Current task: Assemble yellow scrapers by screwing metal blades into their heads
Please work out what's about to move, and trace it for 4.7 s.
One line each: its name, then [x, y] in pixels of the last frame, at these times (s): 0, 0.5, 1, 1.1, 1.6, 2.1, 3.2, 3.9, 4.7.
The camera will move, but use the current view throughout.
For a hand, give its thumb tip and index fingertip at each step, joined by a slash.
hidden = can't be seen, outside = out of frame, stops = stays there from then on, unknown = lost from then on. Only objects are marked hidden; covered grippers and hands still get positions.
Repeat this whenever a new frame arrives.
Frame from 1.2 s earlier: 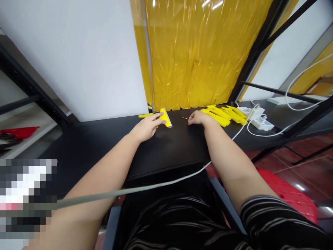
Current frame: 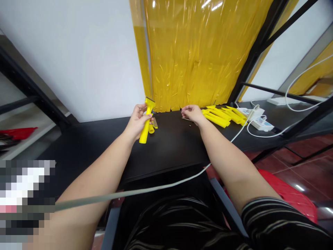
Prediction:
yellow scraper with blade: [147, 120] [148, 121] [147, 121] [147, 121] [150, 124] [151, 127] [151, 124] [150, 125] [153, 129]
left hand: [152, 116]/[148, 108] [151, 117]/[147, 108] [151, 117]/[147, 108] [152, 117]/[147, 108] [156, 122]/[153, 112] [157, 124]/[156, 114] [156, 120]/[151, 112] [155, 120]/[151, 112] [160, 125]/[157, 116]
right hand: [181, 113]/[182, 111] [172, 115]/[174, 113] [174, 116]/[175, 115] [174, 116]/[175, 115] [174, 113]/[177, 113] [169, 121]/[170, 119] [174, 124]/[172, 123] [166, 119]/[170, 118] [166, 120]/[169, 117]

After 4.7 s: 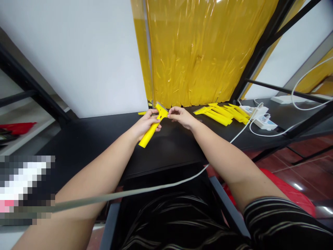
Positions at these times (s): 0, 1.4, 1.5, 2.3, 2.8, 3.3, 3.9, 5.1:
yellow scraper with blade: [153, 126] [147, 123] [147, 123] [147, 123] [147, 124] [148, 124] [148, 124] hidden
left hand: [160, 122]/[157, 112] [153, 118]/[149, 110] [153, 118]/[149, 110] [153, 117]/[152, 110] [155, 118]/[154, 111] stops

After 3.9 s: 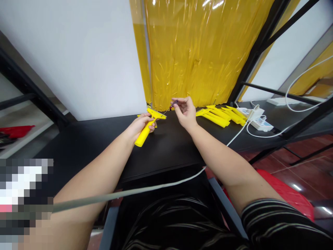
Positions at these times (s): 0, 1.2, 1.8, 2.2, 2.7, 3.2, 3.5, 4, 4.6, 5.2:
small screwdriver: [172, 106] [174, 109] [168, 114] [167, 115] [169, 115] [168, 116] [166, 115] [169, 113] [192, 117] [186, 106]
right hand: [173, 105]/[175, 99] [174, 104]/[176, 106] [168, 116]/[169, 116] [168, 116]/[169, 116] [170, 115]/[171, 116] [168, 118]/[169, 120] [165, 116]/[167, 119] [168, 110]/[174, 117] [190, 122]/[191, 122] [174, 112]/[177, 112]

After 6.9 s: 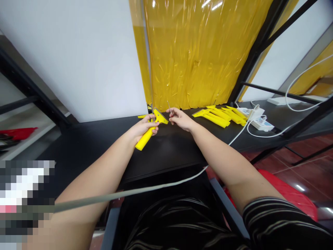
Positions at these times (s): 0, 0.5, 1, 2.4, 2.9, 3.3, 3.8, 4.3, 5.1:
left hand: [160, 125]/[155, 117] [156, 122]/[149, 114] [157, 123]/[150, 115] [156, 122]/[151, 116] [156, 121]/[151, 115] [155, 121]/[150, 115] [155, 121]/[149, 114] [156, 121]/[149, 114] [157, 124]/[151, 116]
right hand: [168, 120]/[167, 114] [168, 121]/[168, 116] [168, 121]/[170, 118] [169, 117]/[172, 116] [169, 116]/[172, 116] [168, 117]/[171, 116] [168, 117]/[171, 114] [169, 115]/[172, 113] [170, 113]/[171, 113]

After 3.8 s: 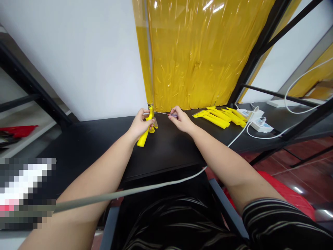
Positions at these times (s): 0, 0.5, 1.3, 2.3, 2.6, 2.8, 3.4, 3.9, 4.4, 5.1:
yellow scraper with blade: [147, 128] [148, 127] [149, 128] [146, 120] [148, 121] [143, 124] [149, 123] [161, 116] [194, 115] [197, 120]
small screwdriver: [168, 115] [170, 113] [171, 111] [166, 115] [167, 119] [168, 117] [169, 127] stops
left hand: [155, 120]/[150, 114] [157, 120]/[149, 114] [157, 124]/[152, 115] [152, 120]/[152, 111] [153, 122]/[154, 113] [149, 118]/[145, 110] [148, 111]/[147, 112] [155, 113]/[148, 113] [155, 120]/[151, 115] [156, 123]/[154, 118]
right hand: [169, 117]/[172, 115] [170, 115]/[172, 113] [171, 113]/[172, 113] [166, 112]/[172, 120] [168, 117]/[169, 122] [170, 119]/[171, 121] [165, 120]/[167, 121] [166, 122]/[165, 119] [197, 121]/[198, 117] [201, 125]/[201, 119]

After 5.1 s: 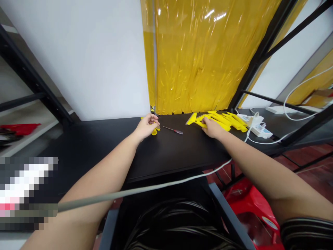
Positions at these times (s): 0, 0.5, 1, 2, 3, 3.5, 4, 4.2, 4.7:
yellow scraper with blade: [199, 123] [204, 122] [210, 120] [211, 124] stops
yellow scraper body: [154, 131] [154, 131] [152, 127] [140, 125] [140, 122] [146, 115] [157, 124] stops
metal scraper blade: hidden hidden hidden hidden [165, 125] [165, 127] [174, 119] [172, 119] [168, 121]
left hand: [158, 125]/[157, 120] [153, 123]/[153, 119] [151, 124]/[152, 121] [144, 129]/[140, 123] [139, 130]/[139, 120] [141, 120]/[143, 114] [157, 126]/[157, 122] stops
right hand: [203, 128]/[202, 123] [210, 126]/[208, 123] [215, 125]/[214, 121] [178, 128]/[175, 128] [167, 129]/[169, 130] [172, 130]/[168, 128] [173, 116]/[171, 117] [171, 118]/[171, 116] [166, 123]/[168, 118]

